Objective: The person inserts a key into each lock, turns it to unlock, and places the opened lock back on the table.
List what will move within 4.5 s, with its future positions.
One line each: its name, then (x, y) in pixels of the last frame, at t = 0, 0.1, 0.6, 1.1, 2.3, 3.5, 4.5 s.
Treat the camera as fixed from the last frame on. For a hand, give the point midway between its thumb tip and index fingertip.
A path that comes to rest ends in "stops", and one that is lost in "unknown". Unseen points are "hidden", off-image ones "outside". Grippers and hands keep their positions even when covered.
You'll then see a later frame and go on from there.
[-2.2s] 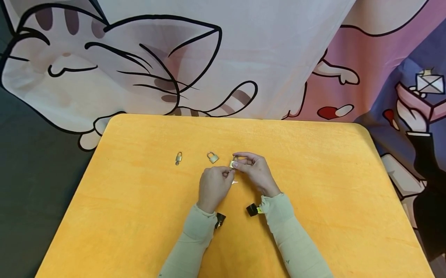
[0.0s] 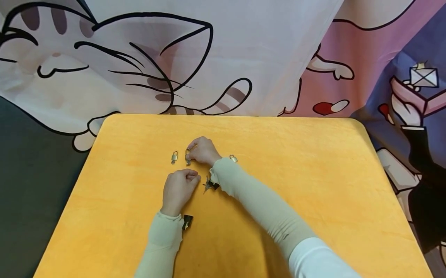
large brass padlock: hidden hidden hidden hidden (208, 156) (211, 155) (232, 149)
bunch of silver keys: (207, 185) (207, 185) (207, 185) (207, 185) (209, 180) (212, 173) (224, 167)
left hand: (198, 176) (199, 177) (199, 177) (200, 176) (208, 186) (211, 176) (222, 165)
right hand: (185, 155) (185, 156) (190, 158) (192, 150) (208, 153) (210, 157) (234, 147)

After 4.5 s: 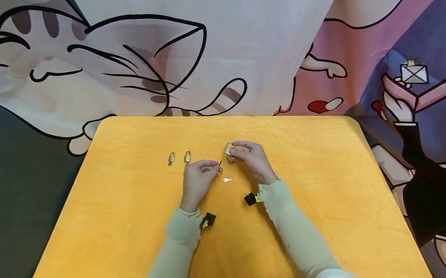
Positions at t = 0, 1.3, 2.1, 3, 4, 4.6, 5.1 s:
left hand: (218, 165) (223, 167) (222, 166) (222, 167) (226, 168) stops
right hand: (230, 147) (228, 155) stops

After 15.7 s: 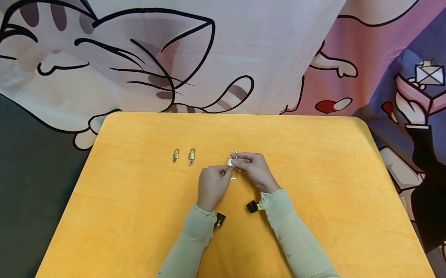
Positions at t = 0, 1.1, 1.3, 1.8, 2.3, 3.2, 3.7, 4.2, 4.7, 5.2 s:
large brass padlock: (231, 160) (231, 160) (230, 160) (215, 161) (203, 156) stops
bunch of silver keys: (229, 168) (228, 167) (227, 169) (213, 170) (202, 166) (202, 164) stops
left hand: (231, 170) (229, 167) (225, 163) (209, 157) (197, 154) (197, 157) (209, 163) (230, 175) (231, 177) (232, 179)
right hand: (231, 159) (231, 158) (231, 159) (215, 160) (203, 156) (204, 153) (231, 142) (238, 150) (234, 157) (232, 158)

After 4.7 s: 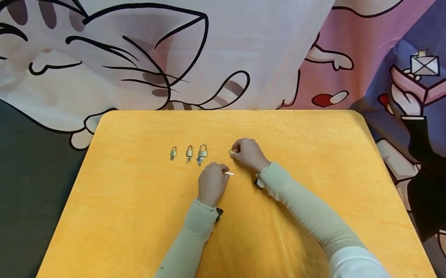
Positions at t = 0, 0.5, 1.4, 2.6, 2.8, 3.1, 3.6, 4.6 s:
single silver key: (229, 174) (230, 174) (226, 157) (226, 159) stops
left hand: (229, 174) (229, 175) (225, 160) (225, 161) (225, 162) (225, 163) stops

